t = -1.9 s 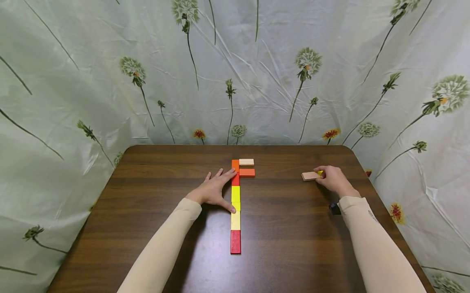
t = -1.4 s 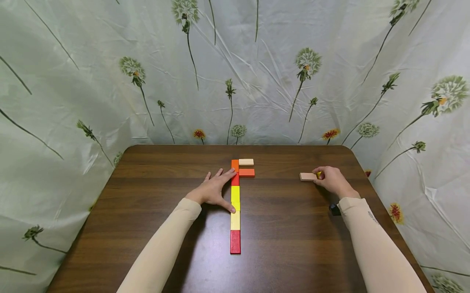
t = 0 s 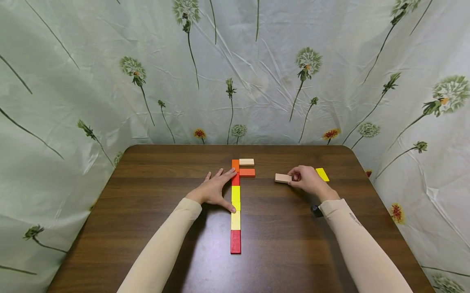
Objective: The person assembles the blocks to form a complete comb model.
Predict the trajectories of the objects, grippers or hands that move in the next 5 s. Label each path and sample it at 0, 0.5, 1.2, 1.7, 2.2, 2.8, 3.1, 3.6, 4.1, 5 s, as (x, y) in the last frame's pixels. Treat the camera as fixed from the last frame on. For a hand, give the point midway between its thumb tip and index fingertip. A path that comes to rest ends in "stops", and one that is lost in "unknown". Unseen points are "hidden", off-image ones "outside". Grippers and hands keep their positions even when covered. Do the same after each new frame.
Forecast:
pale wooden block: (283, 178) (270, 182) (254, 185) (249, 187) stops
right hand: (288, 181) (274, 184) (258, 187) (253, 189) (252, 190) (252, 190) (252, 190) (252, 189) (260, 179) (309, 168)

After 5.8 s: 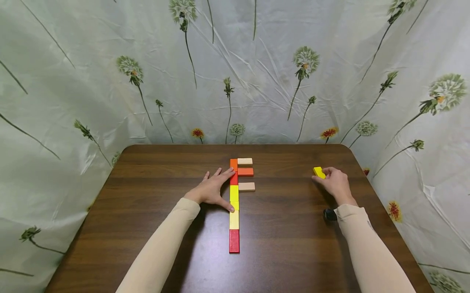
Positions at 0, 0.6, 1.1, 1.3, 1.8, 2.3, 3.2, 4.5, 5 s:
yellow wooden block: (320, 173) (320, 174) (320, 174) (319, 174) (310, 174) (298, 177) (273, 191) (250, 198) (248, 198)
right hand: (318, 175) (322, 179) (323, 180) (322, 180) (313, 180) (300, 182) (276, 195) (252, 203) (249, 202)

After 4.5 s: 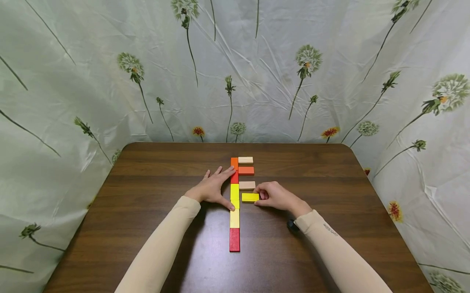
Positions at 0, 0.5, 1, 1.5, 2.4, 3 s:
right hand: (252, 202) (250, 201) (249, 201) (252, 201) (267, 199) (267, 199)

